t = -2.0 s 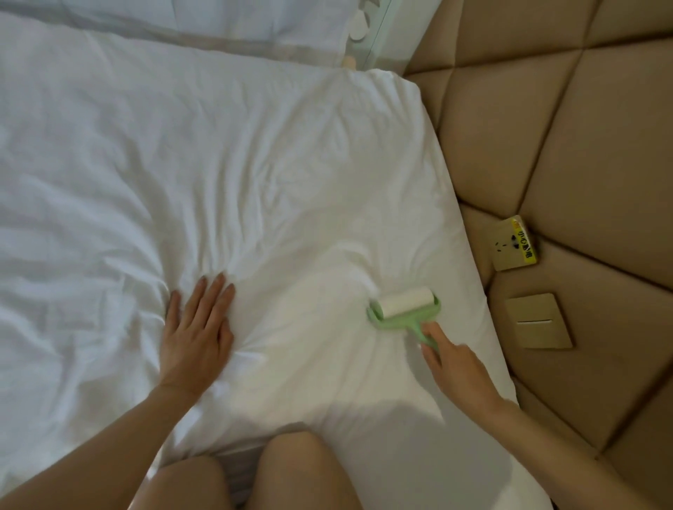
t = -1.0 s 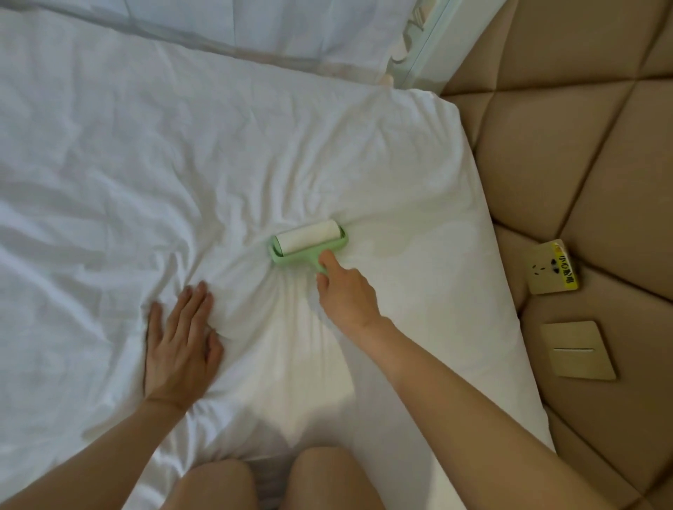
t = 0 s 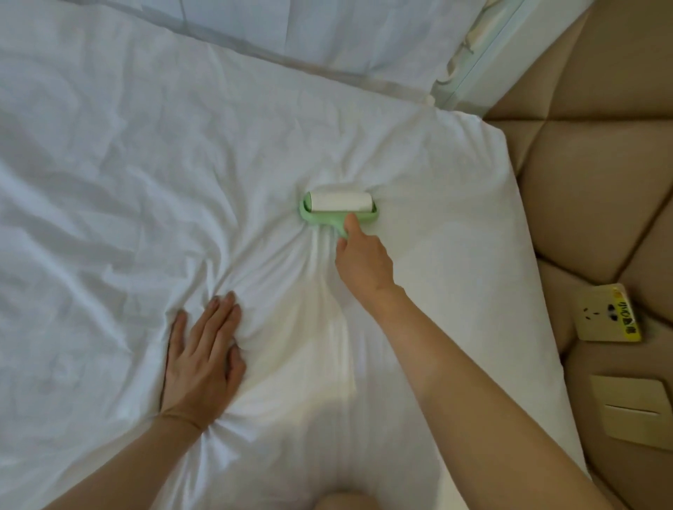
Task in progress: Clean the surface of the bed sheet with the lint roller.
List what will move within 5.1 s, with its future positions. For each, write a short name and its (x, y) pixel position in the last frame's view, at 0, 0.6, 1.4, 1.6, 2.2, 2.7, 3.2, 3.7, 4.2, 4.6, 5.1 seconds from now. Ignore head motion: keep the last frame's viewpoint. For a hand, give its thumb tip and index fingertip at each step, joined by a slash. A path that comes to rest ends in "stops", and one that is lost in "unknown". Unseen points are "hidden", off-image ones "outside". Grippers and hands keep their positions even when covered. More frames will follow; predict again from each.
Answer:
green lint roller: (340, 211) (350, 323) (324, 175) (336, 298) (319, 120) (320, 121) (311, 92) (315, 170) (299, 76) (305, 152) (291, 84)
left hand: (231, 341)/(233, 305) (231, 342)/(233, 304) (230, 343)/(233, 307) (231, 342)/(233, 305) (220, 203)/(209, 176) (187, 207)/(187, 177) (183, 208)/(187, 180) (183, 210)/(187, 183) (184, 209)/(187, 181) (185, 212)/(187, 182) (191, 214)/(189, 182)
right hand: (344, 236)/(347, 215) (351, 355)/(354, 316) (326, 207)/(334, 188) (333, 348)/(341, 312) (323, 138)/(330, 124) (324, 149)/(330, 138) (317, 114)/(323, 105) (316, 196)/(323, 178) (302, 107)/(310, 95) (304, 195)/(299, 164) (294, 109)/(295, 99)

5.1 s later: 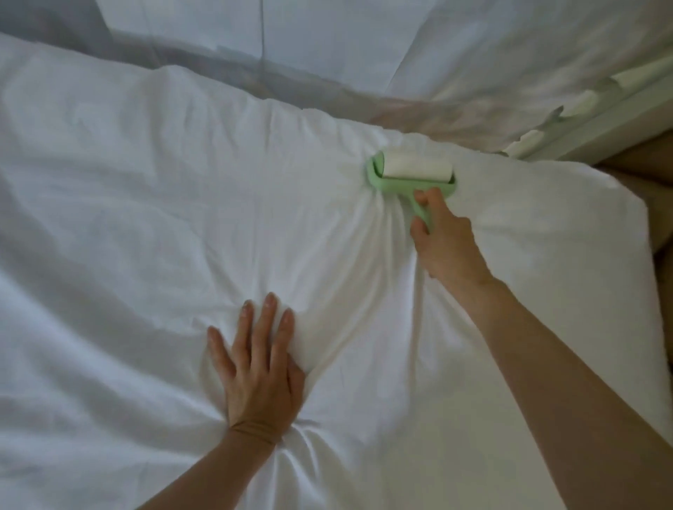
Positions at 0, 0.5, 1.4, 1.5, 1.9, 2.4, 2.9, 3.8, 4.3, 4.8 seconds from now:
green lint roller: (412, 178) (400, 180) (367, 200) (363, 167) (362, 145) (358, 309) (355, 148) (340, 168) (332, 442) (326, 438)
left hand: (285, 353)/(281, 308) (286, 351)/(281, 307) (284, 350)/(282, 307) (285, 351)/(282, 306) (283, 350)/(284, 306) (241, 368)/(241, 316) (183, 355)/(193, 307) (181, 355)/(188, 318) (181, 384)/(185, 331) outside/(124, 460)
right hand: (416, 215)/(413, 194) (394, 226)/(396, 197) (370, 231)/(371, 208) (367, 193)/(367, 173) (367, 174)/(366, 160) (361, 352)/(361, 318) (360, 180)/(360, 165) (338, 203)/(344, 180) (327, 508)/(338, 448) (322, 496)/(334, 442)

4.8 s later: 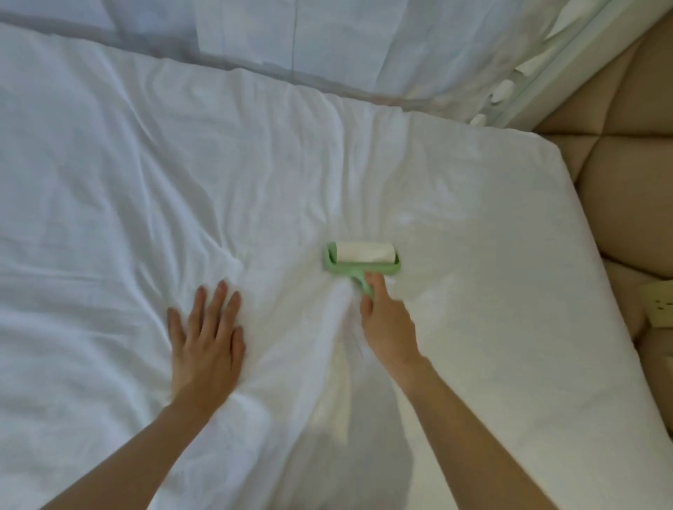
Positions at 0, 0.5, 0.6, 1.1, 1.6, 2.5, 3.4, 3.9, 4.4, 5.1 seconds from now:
green lint roller: (363, 262) (397, 370) (394, 387) (379, 252) (402, 450) (398, 464) (363, 262) (366, 297) (390, 473) (298, 380)
left hand: (237, 328)/(230, 297) (254, 382)/(241, 338) (250, 382)/(237, 340) (244, 376)/(235, 337) (243, 377)/(236, 338) (229, 374)/(230, 336) (227, 374)/(228, 336) (227, 374)/(228, 336) (228, 375)/(230, 336) (222, 376)/(227, 338)
right hand: (365, 294)/(367, 270) (416, 414)/(409, 381) (415, 413)/(408, 396) (385, 280)/(382, 271) (415, 509)/(400, 469) outside/(399, 489) (373, 282)/(370, 282) (369, 329)/(369, 320) outside/(394, 504) (306, 408)/(308, 382)

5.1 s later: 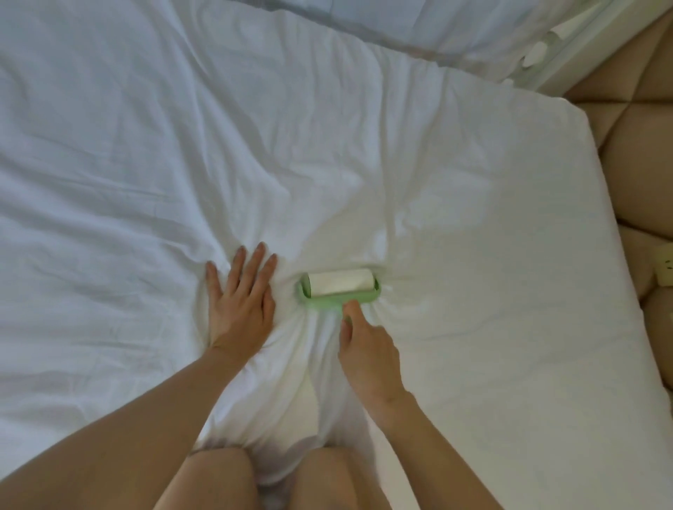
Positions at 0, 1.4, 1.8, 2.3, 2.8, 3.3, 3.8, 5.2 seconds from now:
green lint roller: (340, 291) (313, 196) (330, 323) (318, 265) (306, 191) (324, 309) (298, 141) (352, 184)
left hand: (267, 291)/(270, 261) (200, 294)/(199, 262) (200, 294)/(199, 263) (200, 294)/(201, 263) (200, 295)/(200, 262) (200, 296)/(199, 263) (199, 295)/(199, 262) (199, 163)/(190, 135)
right hand: (348, 313)/(347, 296) (318, 215)/(317, 204) (335, 351)/(332, 323) (325, 290)/(323, 273) (309, 217)/(311, 195) (322, 351)/(322, 327) (299, 166)/(306, 141) (356, 218)/(354, 203)

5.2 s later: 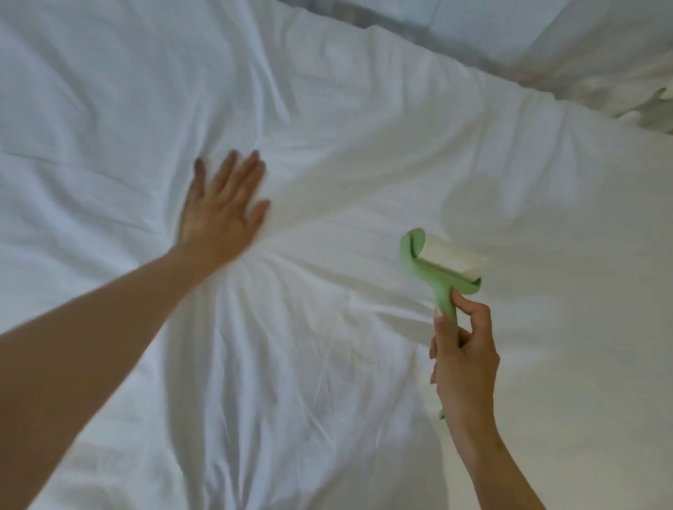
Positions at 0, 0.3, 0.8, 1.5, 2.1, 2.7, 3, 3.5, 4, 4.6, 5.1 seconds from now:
green lint roller: (443, 270) (417, 264) (371, 259) (360, 253) (350, 115) (347, 31) (346, 158) (349, 19) (346, 112) (343, 136) (419, 112)
left hand: (262, 205)/(256, 171) (352, 213)/(366, 176) (252, 159)/(250, 126) (241, 161)/(237, 122) (237, 163)/(237, 125) (235, 162)/(236, 128) (235, 163)/(236, 130) (234, 164)/(236, 128) (235, 163)/(236, 130) (236, 164)/(237, 130) (240, 162)/(243, 132)
right hand: (441, 313)/(444, 299) (409, 318)/(412, 296) (378, 299)/(375, 278) (353, 299)/(352, 276) (349, 148)/(353, 135) (349, 60)/(353, 43) (334, 184)/(336, 183) (352, 47)/(357, 30) (339, 146)/(344, 137) (343, 165)/(339, 151) (426, 136)/(424, 137)

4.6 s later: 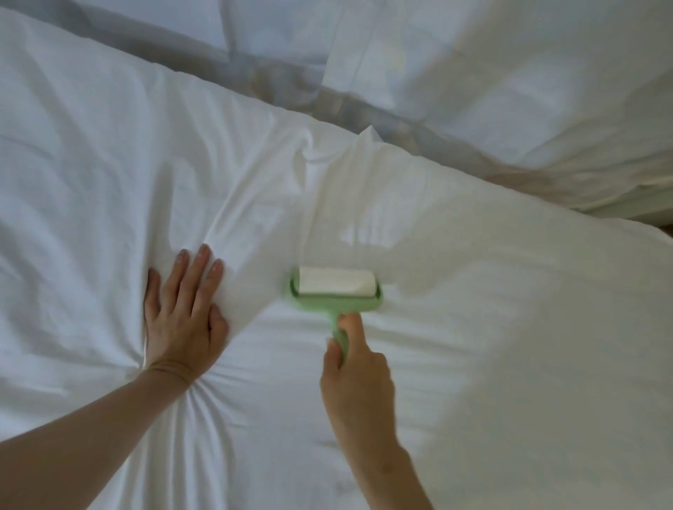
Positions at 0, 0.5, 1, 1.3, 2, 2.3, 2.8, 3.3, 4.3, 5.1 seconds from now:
green lint roller: (335, 293) (416, 252) (413, 272) (409, 315) (407, 328) (304, 201) (318, 289) (317, 293) (161, 264) (247, 155)
left hand: (211, 304)/(211, 260) (215, 301)/(219, 261) (216, 302)/(221, 261) (218, 303)/(222, 262) (217, 302)/(221, 262) (214, 301)/(219, 262) (216, 304)/(222, 263) (245, 202)/(264, 173) outside (154, 165)/(179, 130)
right hand: (335, 333)/(331, 309) (424, 283)/(421, 280) (416, 313)/(413, 301) (417, 359)/(413, 340) (418, 386)/(411, 379) (319, 235)/(318, 217) (317, 336)/(320, 315) (315, 344)/(325, 321) (165, 321)/(176, 299) (251, 191)/(261, 175)

